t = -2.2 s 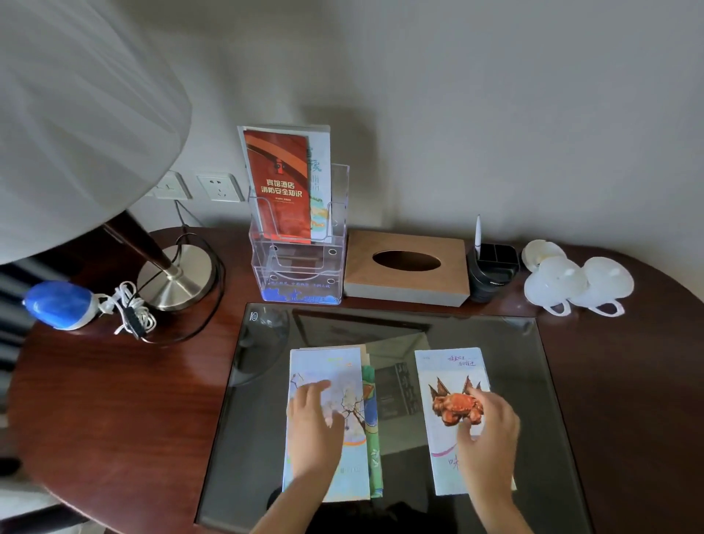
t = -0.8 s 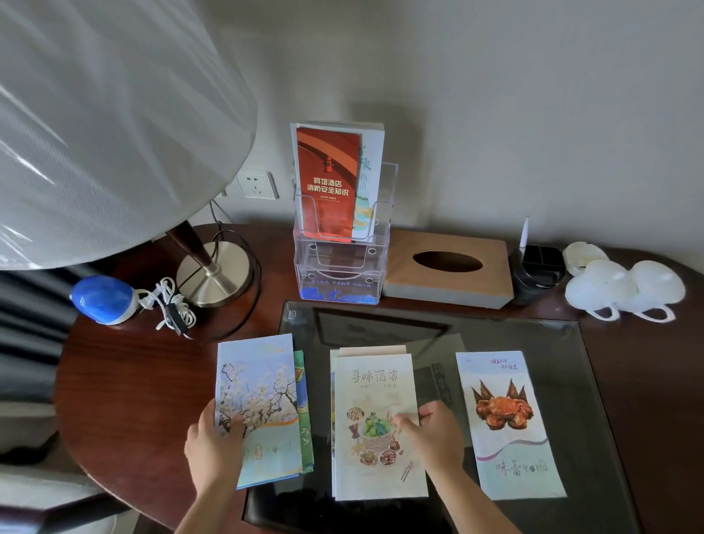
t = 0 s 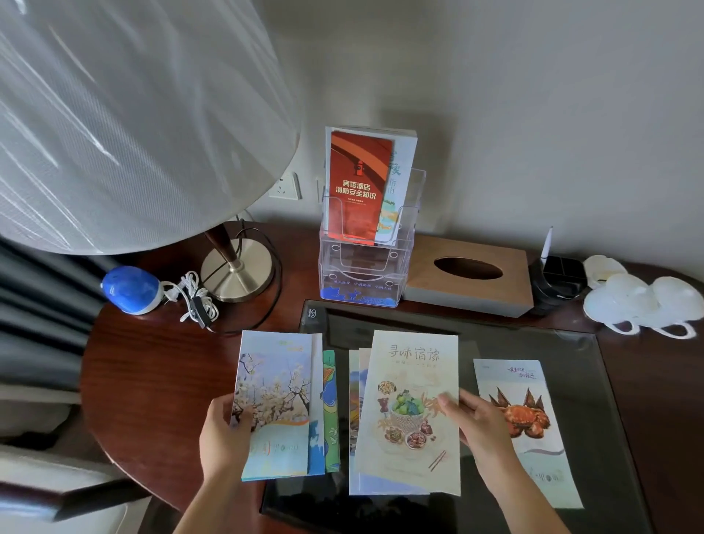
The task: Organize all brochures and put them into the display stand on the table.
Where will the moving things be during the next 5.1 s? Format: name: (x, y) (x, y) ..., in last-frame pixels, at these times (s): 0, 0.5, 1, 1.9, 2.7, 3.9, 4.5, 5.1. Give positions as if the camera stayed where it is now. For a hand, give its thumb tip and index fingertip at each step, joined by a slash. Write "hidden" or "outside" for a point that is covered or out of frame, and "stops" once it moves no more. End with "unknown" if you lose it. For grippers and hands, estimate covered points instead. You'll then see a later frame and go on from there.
blossom cover brochure: (275, 404) (286, 397) (497, 410) (523, 433) stops
cream food illustration brochure: (410, 411) (396, 425) (380, 415) (402, 425) (304, 409) (279, 409) stops
brown jar cover brochure: (361, 424) (361, 424) (361, 424) (361, 424) (361, 424) (400, 431) (461, 436) (461, 449)
red gate cover brochure: hidden hidden hidden hidden hidden hidden (381, 443) (392, 458)
blue skyline brochure: (315, 407) (300, 372) (286, 339) stops
left hand: (250, 408)/(237, 398) (261, 405)/(251, 397) (459, 405)/(458, 399) (377, 434)/(368, 405) (273, 414)/(262, 394) (359, 426)/(339, 413) (393, 429)/(384, 438) (386, 436)/(396, 446)
right hand: (438, 400)/(435, 389) (419, 399)/(437, 387) (530, 431)/(532, 410) (430, 434)/(434, 439) (346, 427)/(347, 418) (418, 440)/(436, 437) (472, 442)/(468, 441) (458, 462)/(464, 441)

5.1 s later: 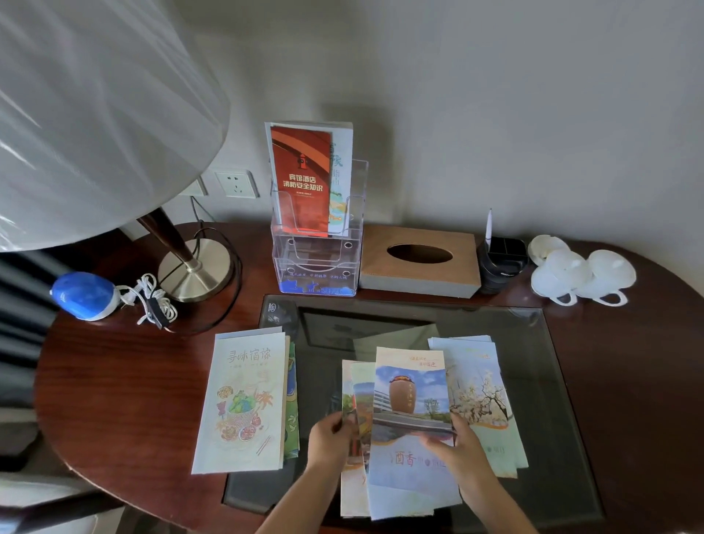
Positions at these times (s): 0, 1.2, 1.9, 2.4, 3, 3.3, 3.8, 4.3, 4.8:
brown jar cover brochure: (412, 422) (523, 404) hidden hidden hidden hidden hidden hidden hidden
red gate cover brochure: (354, 438) (429, 407) (474, 401) (472, 379) (380, 347) (377, 347) (380, 358) (373, 361) (320, 197)
left hand: (349, 418)/(358, 427) (394, 390)/(404, 394) (455, 390)/(431, 376) (443, 375)/(449, 356) (355, 352)/(359, 323) (358, 353)/(355, 316) (361, 359)/(358, 334) (336, 358)/(335, 336) (273, 207)/(280, 210)
right hand: (417, 437)/(423, 418) (545, 415)/(545, 407) (488, 407)/(507, 402) (474, 400)/(496, 372) (388, 363)/(384, 334) (385, 357)/(392, 328) (383, 367)/(389, 343) (380, 364)/(389, 342) (334, 207)/(340, 177)

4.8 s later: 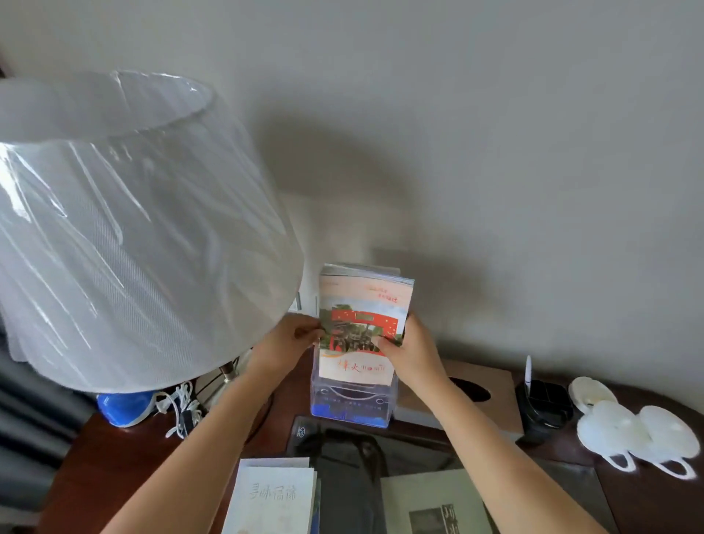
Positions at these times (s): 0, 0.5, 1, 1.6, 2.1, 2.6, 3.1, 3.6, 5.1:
cream food illustration brochure: (271, 526) (271, 526) (271, 526) (271, 526) outside (299, 528) (335, 514) (348, 397) (347, 371)
red gate cover brochure: (362, 329) (349, 306) (344, 325) stops
blue skyline brochure: (275, 462) (275, 462) (275, 462) (275, 462) (277, 445) (301, 453) (328, 484) (347, 340) (344, 324)
green brochure: outside outside outside outside (315, 516) hidden hidden hidden hidden
left hand: (318, 334)/(324, 338) (308, 306)/(306, 307) (316, 311)/(312, 300) (305, 313)/(302, 314) (251, 531)/(224, 513) (274, 527)/(275, 501) (309, 520)/(306, 490) (322, 401)/(316, 378) (315, 368)/(306, 352)
right hand: (373, 340)/(381, 312) (360, 316)/(371, 292) (356, 335)/(368, 314) (382, 329)/(397, 316) (293, 533)/(316, 530) outside/(338, 498) (356, 530)/(356, 499) (366, 411)/(370, 381) (372, 364)/(384, 352)

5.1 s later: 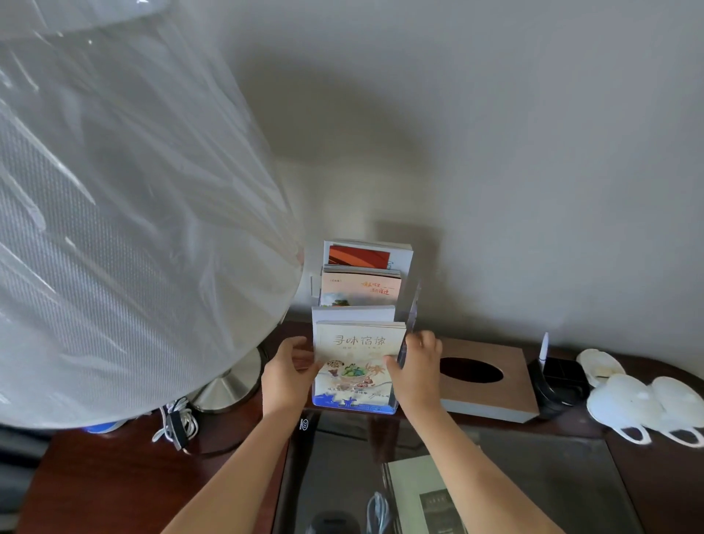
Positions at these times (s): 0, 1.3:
left hand: (322, 363)/(310, 346) (313, 369)/(323, 375)
right hand: (384, 355)/(397, 341) (422, 368)/(415, 370)

